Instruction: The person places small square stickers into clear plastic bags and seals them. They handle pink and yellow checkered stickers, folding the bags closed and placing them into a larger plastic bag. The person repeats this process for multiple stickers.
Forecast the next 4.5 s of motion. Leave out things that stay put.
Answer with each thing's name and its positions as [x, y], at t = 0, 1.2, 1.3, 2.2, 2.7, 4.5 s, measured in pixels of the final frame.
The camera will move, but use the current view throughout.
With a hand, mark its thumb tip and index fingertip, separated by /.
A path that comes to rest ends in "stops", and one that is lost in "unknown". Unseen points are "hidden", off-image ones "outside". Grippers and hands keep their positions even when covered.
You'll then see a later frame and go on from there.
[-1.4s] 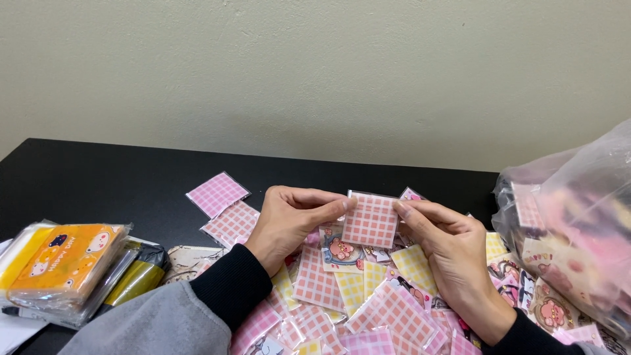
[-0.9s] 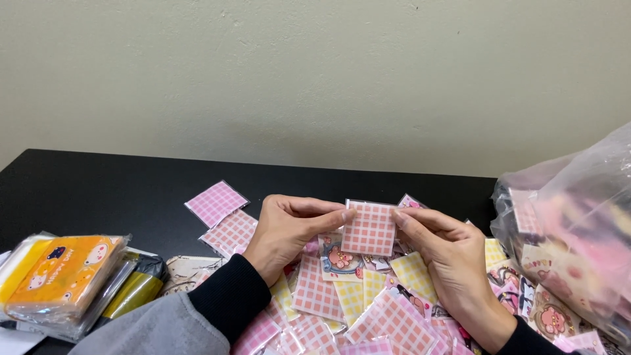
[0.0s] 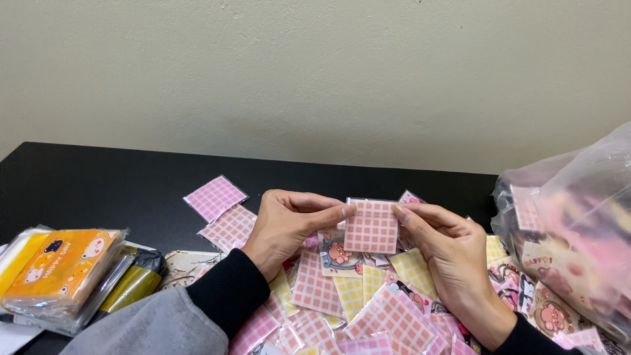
pink checkered sticker in clear sleeve: [372, 227] [370, 222] [370, 223] [366, 226] [356, 245] hidden
left hand: [348, 212]/[349, 210] [344, 207]/[347, 202] [346, 207]/[347, 205] [354, 211]/[351, 177] [358, 225]/[358, 217] [335, 206]/[344, 216]
right hand: [403, 218]/[401, 205] [402, 218]/[395, 208] [401, 218]/[395, 208] [397, 221]/[391, 213] [386, 231]/[377, 225] outside

